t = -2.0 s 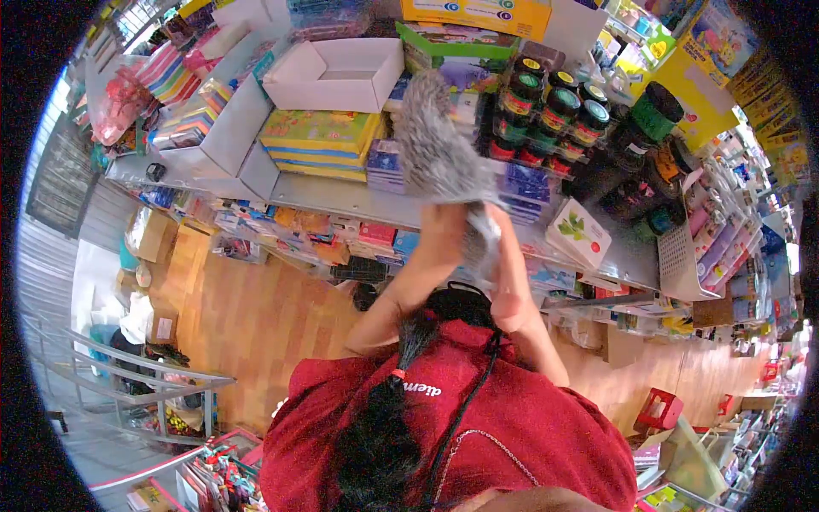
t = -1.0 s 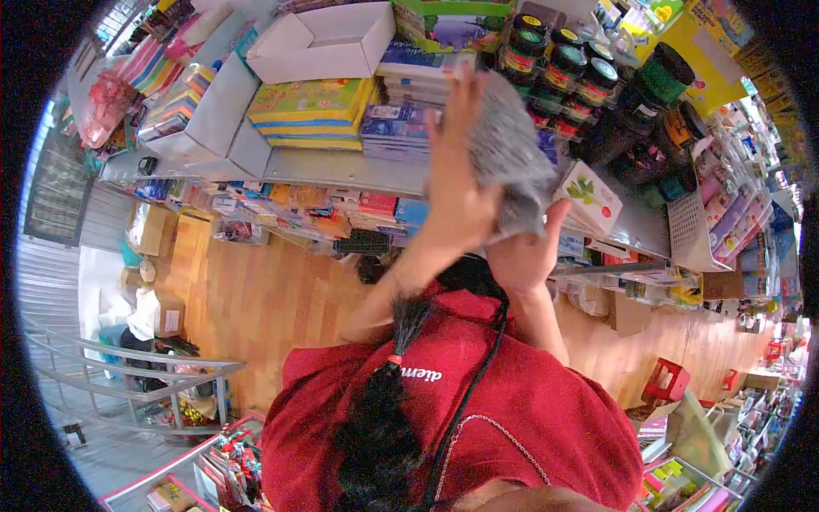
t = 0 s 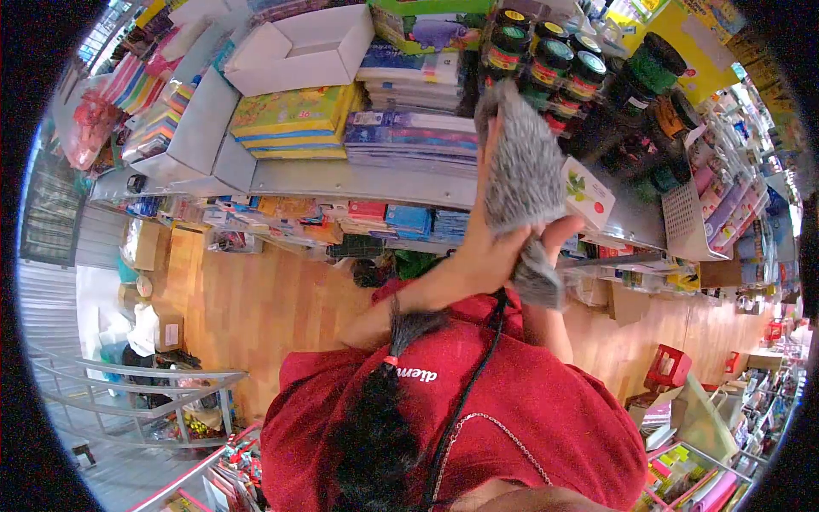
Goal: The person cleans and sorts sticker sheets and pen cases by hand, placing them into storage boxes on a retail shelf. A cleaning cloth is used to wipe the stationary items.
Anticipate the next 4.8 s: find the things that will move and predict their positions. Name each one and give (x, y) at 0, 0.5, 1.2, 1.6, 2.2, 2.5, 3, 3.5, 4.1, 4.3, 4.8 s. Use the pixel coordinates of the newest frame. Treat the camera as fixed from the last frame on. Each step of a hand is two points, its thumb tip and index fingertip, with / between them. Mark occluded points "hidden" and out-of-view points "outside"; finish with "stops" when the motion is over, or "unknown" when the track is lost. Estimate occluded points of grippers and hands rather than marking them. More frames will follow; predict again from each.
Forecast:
gray fluffy cleaning cloth: (525, 173) (492, 144) (477, 161) (386, 127) (330, 148) (286, 169) (219, 212) (214, 198) (404, 102) (488, 149) (467, 163)
white card pack with fruit picture: (527, 204) (518, 202) (507, 260) (616, 231) (581, 194) (590, 191) stops
left hand: (527, 200)/(504, 152) (490, 179)/(502, 158) (469, 171)/(429, 135) (351, 126)/(323, 114) (326, 162)/(291, 149) (275, 183)/(264, 165) (223, 232)/(198, 214) (224, 222)/(207, 207) (424, 173)/(404, 123) (498, 203)/(469, 137) (472, 209)/(493, 173)
right hand: (586, 225)/(516, 143) (570, 238)/(497, 144) (496, 267)/(484, 188) (649, 229)/(650, 215) (600, 218)/(607, 191) (351, 74)/(358, 48) (227, 63)/(259, 55) (297, 0)/outside (422, 245)/(417, 185) (506, 242)/(469, 191) (497, 317)/(502, 174)

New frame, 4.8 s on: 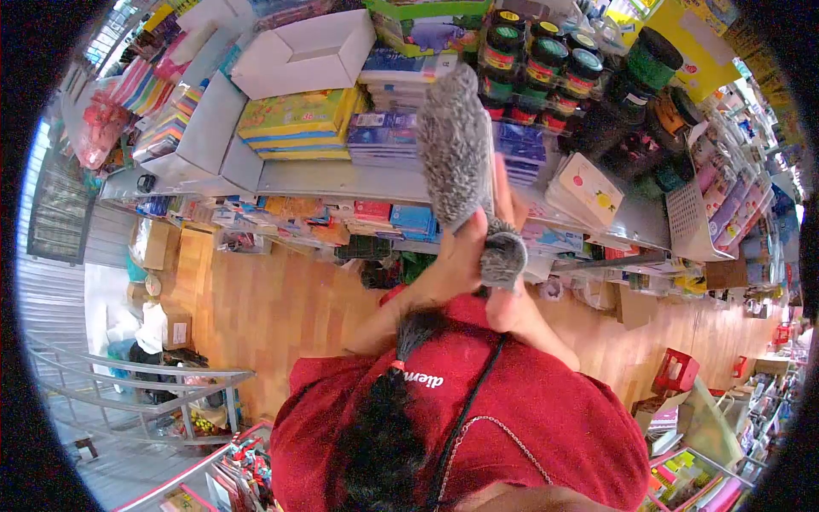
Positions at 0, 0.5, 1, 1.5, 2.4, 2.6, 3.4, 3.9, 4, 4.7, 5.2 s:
gray fluffy cleaning cloth: (461, 160) (418, 185) (372, 161) (474, 186) (481, 150) (500, 167) (464, 148) (490, 190) (492, 195) (523, 192) (465, 127)
white card pack with blue butterfly: hidden (444, 136) (409, 159) (511, 184) (517, 175) (511, 189) (488, 237) (530, 189) (534, 190) (556, 243) (514, 249)
left hand: (466, 204)/(488, 170) (454, 221)/(456, 182) (436, 191)/(428, 150) (492, 217)/(487, 171) (520, 213)/(503, 155) (527, 213)/(509, 161) (434, 143)/(455, 145) (508, 227)/(500, 183) (523, 242)/(513, 197) (540, 231)/(536, 187) (472, 133)/(441, 105)
right hand: (486, 309)/(493, 169) (461, 332)/(454, 171) (460, 315)/(433, 190) (539, 162)/(525, 144) (538, 218)/(522, 146) (531, 199)/(519, 147) (469, 269)/(478, 192) (552, 175)/(568, 155) (552, 178)/(571, 151) (574, 217)/(532, 165) (541, 268)/(531, 206)

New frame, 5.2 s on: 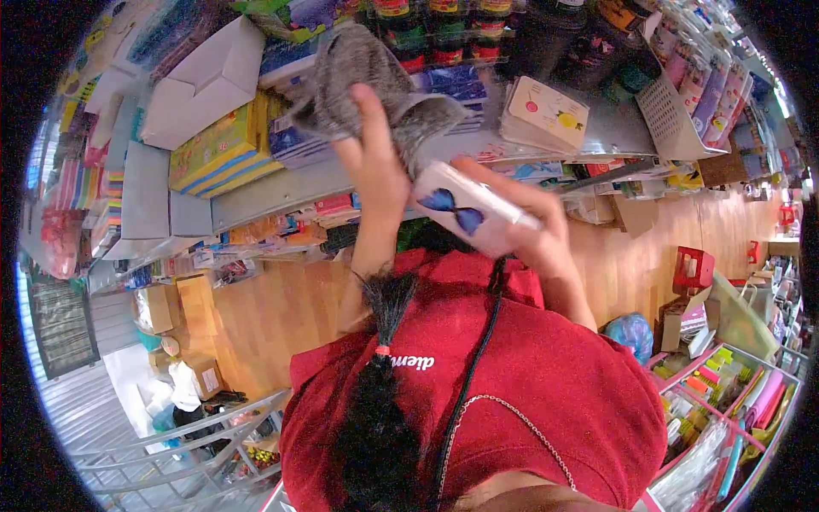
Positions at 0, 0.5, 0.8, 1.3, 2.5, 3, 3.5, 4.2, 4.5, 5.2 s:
gray fluffy cleaning cloth: (369, 96) (306, 132) (257, 173) (242, 225) (473, 121) (363, 108) (409, 98) (422, 144) (434, 115) (420, 157)
white card pack with blue butterfly: (471, 211) (545, 105) stops
white card pack with blue sailboat: hidden hidden hidden hidden (275, 175) (339, 179) (410, 187) (374, 127) (396, 201) (380, 170)
left hand: (375, 101)/(338, 81) (250, 156)/(269, 114) (211, 208)/(229, 160) (232, 264)/(254, 237) (220, 179)/(257, 133) (331, 166)/(401, 80) (372, 156)/(406, 100) (354, 156)/(389, 92) (427, 250)/(403, 109) (323, 116)/(334, 119)
right hand: (506, 228)/(476, 157) (573, 89)/(573, 87) (568, 78)/(571, 74) (257, 228)/(241, 173) (492, 99)/(507, 80) (389, 157)/(382, 80) (418, 159)/(410, 97) (390, 196)/(384, 142) (411, 149)/(394, 116) (440, 165)/(428, 149)

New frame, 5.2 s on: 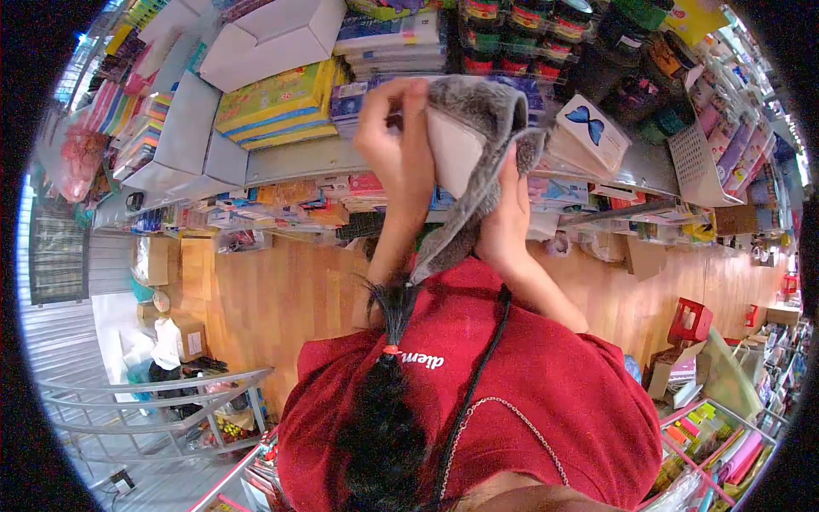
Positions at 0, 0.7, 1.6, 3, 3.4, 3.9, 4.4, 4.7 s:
gray fluffy cleaning cloth: (484, 147) (448, 145) (479, 116) (583, 175) (696, 246) (667, 232) (649, 215) (628, 209)
white card pack with blue sailboat: (450, 147) (414, 135) (440, 120) (555, 115) (613, 126) (603, 137) (591, 129) (591, 129)
left hand: (413, 84)/(416, 92) (405, 100)/(411, 78) (398, 114)/(453, 79) (519, 55)/(586, 76) (610, 83)/(599, 91) (590, 104)/(592, 89) (217, 17)/(197, 20) (220, 49)/(206, 39)
right hand: (503, 157)/(490, 142) (418, 175)/(433, 120) (453, 137)/(456, 94) (590, 204)/(591, 181) (702, 245)/(713, 246) (670, 235)/(686, 235) (683, 220)/(682, 217) (659, 214)/(666, 203)

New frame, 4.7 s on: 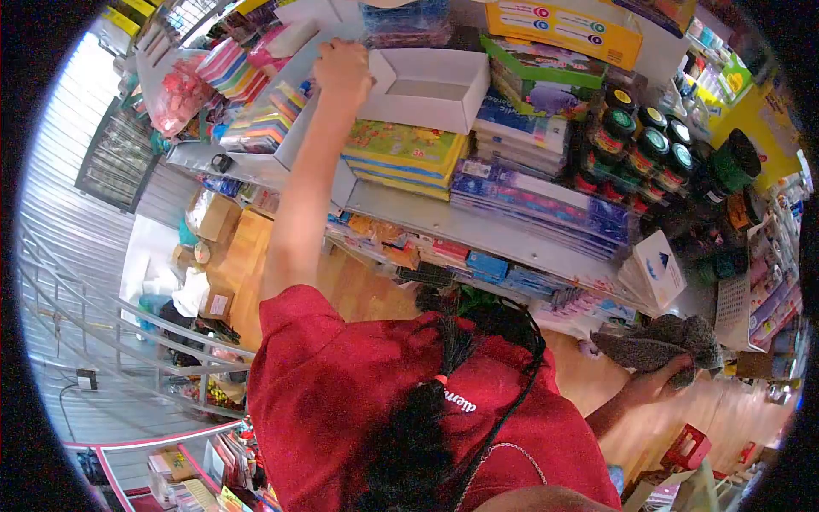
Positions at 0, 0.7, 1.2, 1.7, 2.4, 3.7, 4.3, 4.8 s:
gray fluffy cleaning cloth: (663, 346) (631, 320) (443, 228) (437, 226) (458, 209) (510, 269) (526, 227) (521, 236)
white card pack with red rose: (377, 74) (325, 135) (489, 207) (433, 188) hidden (481, 275) (493, 248) (489, 254)
left hand: (364, 73)/(353, 56) (308, 125)/(327, 85) (390, 216)/(465, 167) (374, 204)/(443, 164) (420, 250)/(489, 201) (451, 241)/(478, 217) (455, 293)/(486, 199) (438, 308)/(489, 189)
right hand: (685, 358)/(695, 348) (654, 330)/(668, 315) (433, 273)/(432, 231) (426, 268)/(428, 222) (461, 239)/(453, 191) (514, 259)/(504, 235) (512, 248)/(511, 216) (506, 241)/(502, 206)

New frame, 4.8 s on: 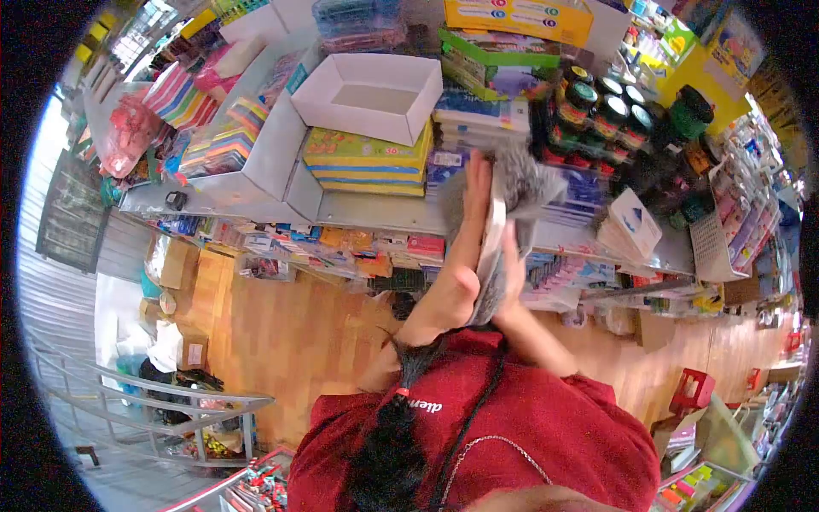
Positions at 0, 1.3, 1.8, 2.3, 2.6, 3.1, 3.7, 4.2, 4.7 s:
gray fluffy cleaning cloth: (512, 211) (592, 194) (709, 254) (670, 238) (671, 232) (650, 209) hidden hidden hidden
white card pack with red rose: (493, 230) (563, 270) (592, 245) (489, 237) (418, 243) (295, 212) (248, 233) (272, 141) (318, 140)
open white cardboard box: (367, 96) (367, 96) (367, 96) (367, 96) (367, 96) (367, 96) (383, 121) (398, 131) (397, 136)
left hand: (469, 287)/(484, 167) (580, 277)/(574, 226) (600, 258)/(582, 197) (485, 248)/(461, 192) (406, 254)/(381, 201) (270, 241)/(277, 182) (239, 290)/(247, 196) (292, 169)/(281, 106) (314, 150)/(328, 103)
right hand: (501, 217)/(486, 187) (586, 215)/(592, 181) (713, 243)/(726, 241) (670, 239)/(675, 225) (662, 242)/(677, 221) (653, 219)/(662, 198) (426, 148)/(417, 130) (454, 163)/(442, 148) (461, 168)/(448, 154)

